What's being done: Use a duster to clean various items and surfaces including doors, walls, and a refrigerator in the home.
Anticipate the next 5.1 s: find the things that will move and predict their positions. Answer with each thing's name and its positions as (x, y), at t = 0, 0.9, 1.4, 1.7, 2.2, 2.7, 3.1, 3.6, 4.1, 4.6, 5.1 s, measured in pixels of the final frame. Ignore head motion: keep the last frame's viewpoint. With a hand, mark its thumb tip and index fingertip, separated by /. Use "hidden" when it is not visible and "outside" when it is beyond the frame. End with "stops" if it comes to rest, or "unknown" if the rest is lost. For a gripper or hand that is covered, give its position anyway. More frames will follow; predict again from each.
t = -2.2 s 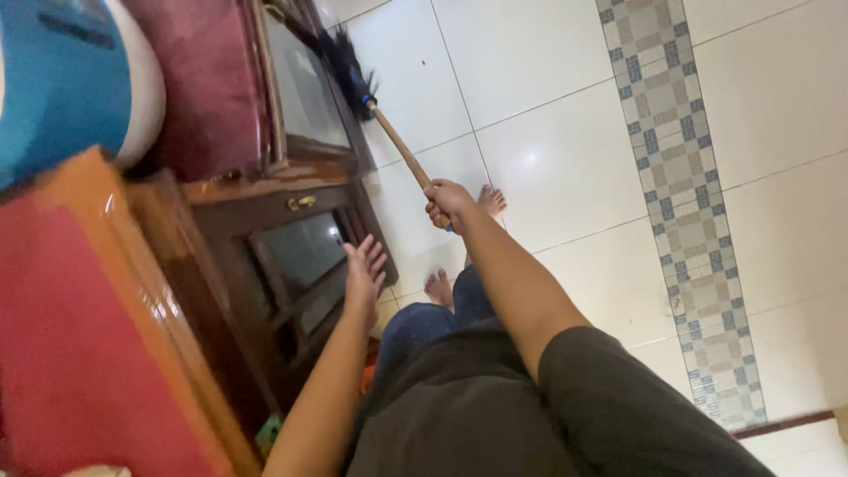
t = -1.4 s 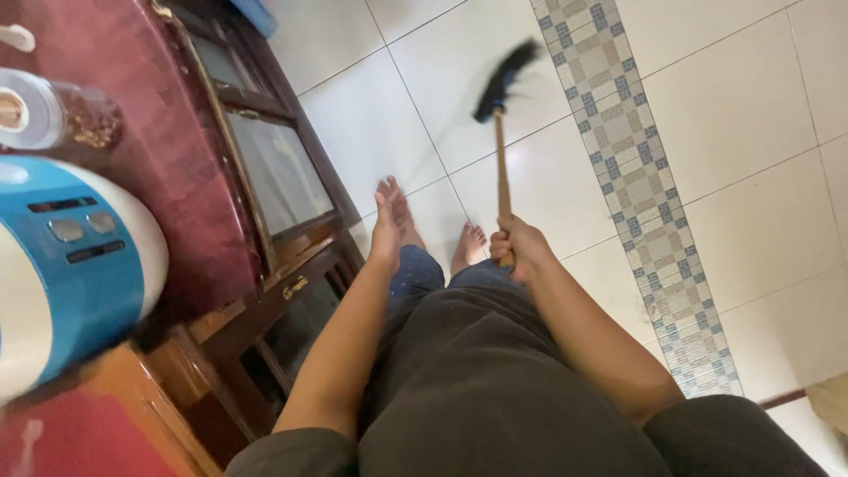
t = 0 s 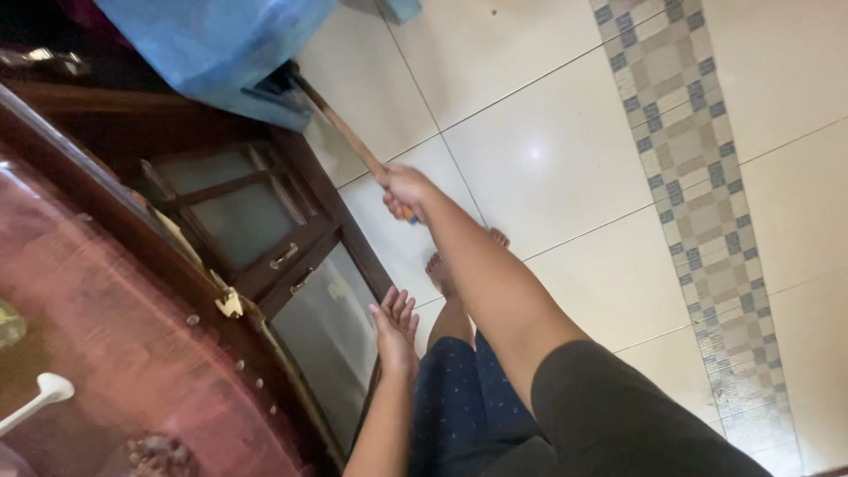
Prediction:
black-bristled broom with wooden handle: (334, 119) (558, 222) (437, 240) (526, 247) (833, 361) (576, 27) (734, 217) outside (727, 190) (823, 3) outside
left hand: (371, 305)/(395, 288) (413, 297)/(436, 285) (359, 337)/(392, 310) (372, 337)/(401, 313) (692, 263)/(678, 253) outside/(517, 25) outside outside outside outside outside
right hand: (376, 176)/(370, 169) (614, 353)/(598, 343) (474, 344)/(466, 327) (555, 350)/(554, 333) (777, 434)/(761, 433) (544, 147)/(541, 149) (673, 298)/(667, 293) (540, 119)/(534, 117) (664, 270)/(660, 279) (687, 105)/(678, 112) (803, 207)/(775, 203)

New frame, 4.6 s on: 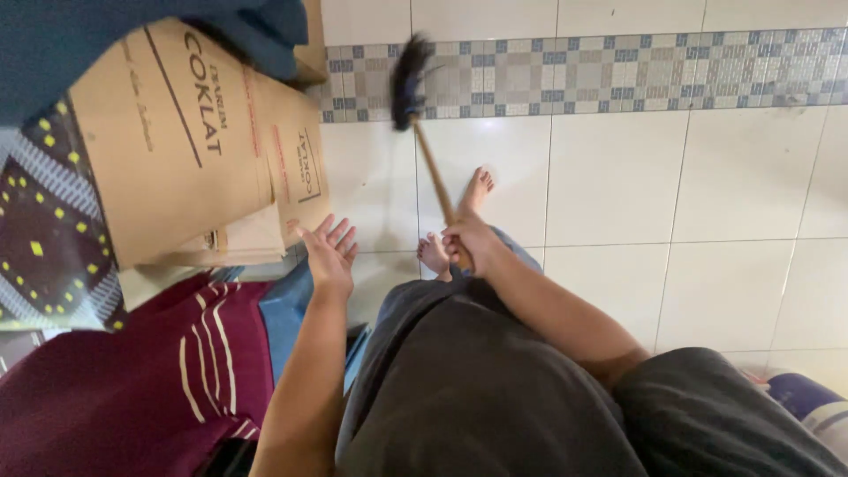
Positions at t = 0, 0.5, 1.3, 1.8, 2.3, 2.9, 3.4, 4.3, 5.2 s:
black-bristled broom with wooden handle: (427, 151) (505, 85) outside outside outside outside outside outside outside
left hand: (300, 228)/(334, 214) (342, 134)/(373, 131) outside outside outside outside outside outside outside
right hand: (443, 230)/(446, 232) (545, 154)/(540, 155) outside outside outside outside outside outside outside

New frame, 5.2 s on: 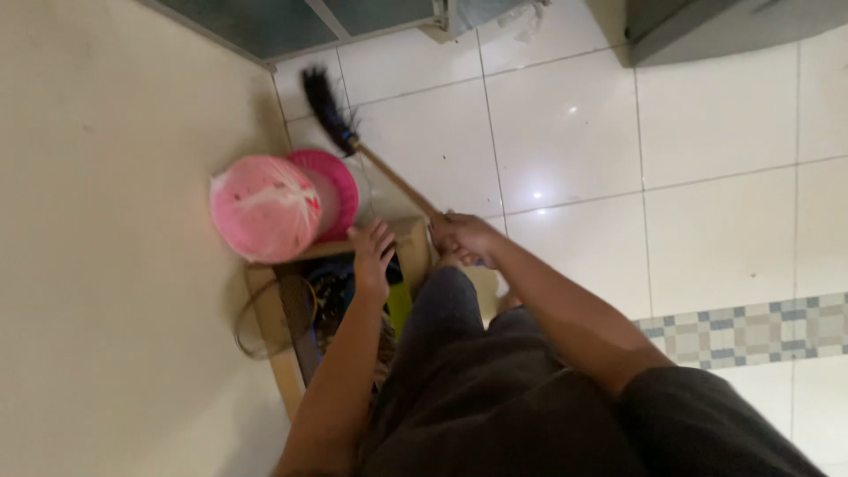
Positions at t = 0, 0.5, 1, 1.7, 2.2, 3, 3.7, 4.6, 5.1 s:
black-bristled broom with wooden handle: (376, 160) (373, 123) (596, 175) (411, 104) (634, 159) (683, 158) (407, 150) (615, 243) (532, 230)
left hand: (351, 231)/(376, 222) (306, 200)/(331, 199) (408, 167)/(435, 172) (317, 180)/(343, 184) (419, 145)/(439, 157) (501, 165)/(509, 178) (386, 178)/(401, 181) (477, 227)/(488, 233) (459, 215)/(470, 218)
right hand: (436, 225)/(432, 226) (424, 178)/(431, 185) (596, 250)/(586, 254) (441, 173)/(429, 185) (611, 232)/(605, 231) (667, 236)/(653, 237) (449, 209)/(434, 207) (571, 320)/(559, 319) (540, 315)/(536, 309)

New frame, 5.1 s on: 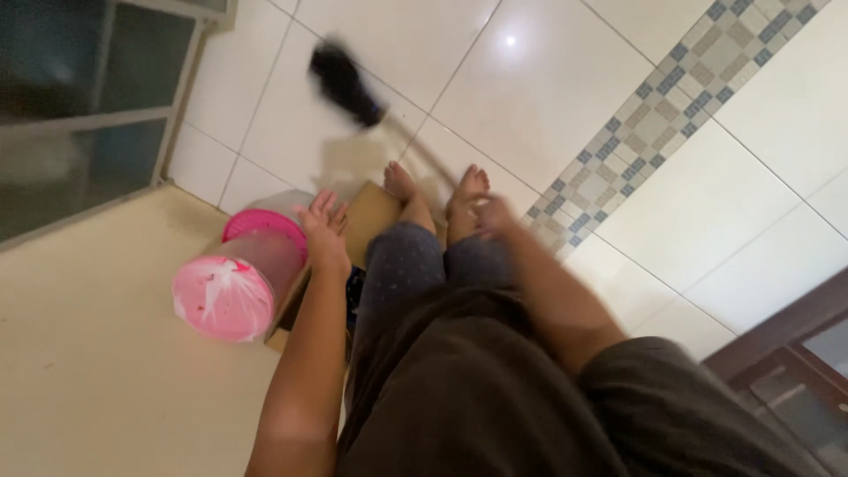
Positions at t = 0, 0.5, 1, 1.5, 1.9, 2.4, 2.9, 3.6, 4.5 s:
black-bristled broom with wooden handle: (405, 136) (536, 50) (415, 163) (593, 86) outside outside outside outside outside
left hand: (296, 208)/(326, 191) (320, 195)/(350, 180) (323, 197)/(357, 183) (313, 155)/(354, 139) (223, 20)/(279, 23) outside outside outside outside
right hand: (480, 203)/(478, 198) (534, 158)/(535, 151) (466, 226)/(472, 234) (578, 175)/(575, 174) (393, 5)/outside outside outside outside (460, 48)/(451, 51)

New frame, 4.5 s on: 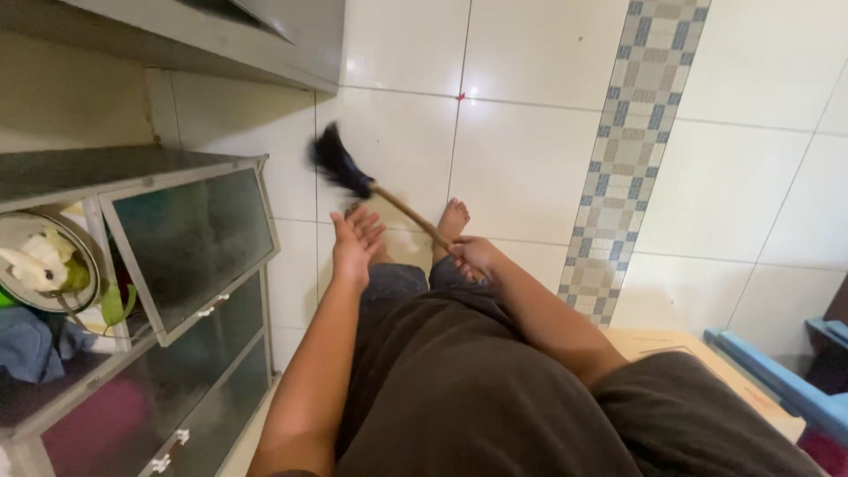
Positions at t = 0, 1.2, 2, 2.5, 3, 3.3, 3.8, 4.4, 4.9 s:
black-bristled broom with wooden handle: (394, 201) (386, 193) (617, 102) (614, 225) (537, 5) (662, 15) (517, 84) (747, 33) (755, 161)
left hand: (334, 216)/(366, 211) (307, 253)/(340, 245) (421, 115)/(448, 126) outside outside outside outside outside outside/(737, 14)
right hand: (454, 247)/(448, 245) (432, 240)/(432, 236) (598, 210)/(583, 219) (550, 239)/(540, 235) (486, 42)/(474, 47) (571, 109)/(561, 110) (446, 88)/(441, 96) (666, 131)/(650, 133) (698, 173)/(692, 176)

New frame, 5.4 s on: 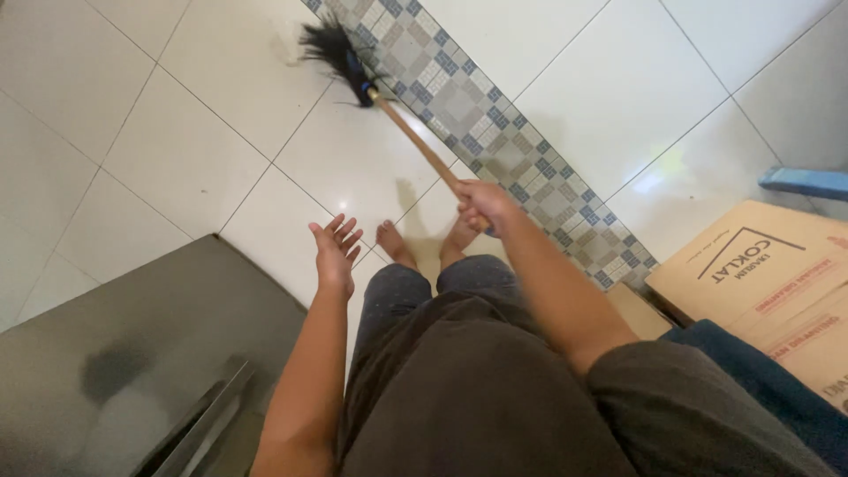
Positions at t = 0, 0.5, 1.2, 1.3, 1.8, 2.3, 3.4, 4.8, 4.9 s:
black-bristled broom with wooden handle: (398, 121) (561, 63) outside outside outside outside outside outside outside
left hand: (312, 223)/(344, 214) (299, 157)/(336, 159) (220, 45)/(268, 58) (226, 23)/(275, 36) (312, 1)/(351, 17) outside outside outside outside
right hand: (459, 184)/(456, 187) (546, 119)/(542, 127) (413, 43)/(415, 50) outside/(463, 0) outside outside outside outside outside

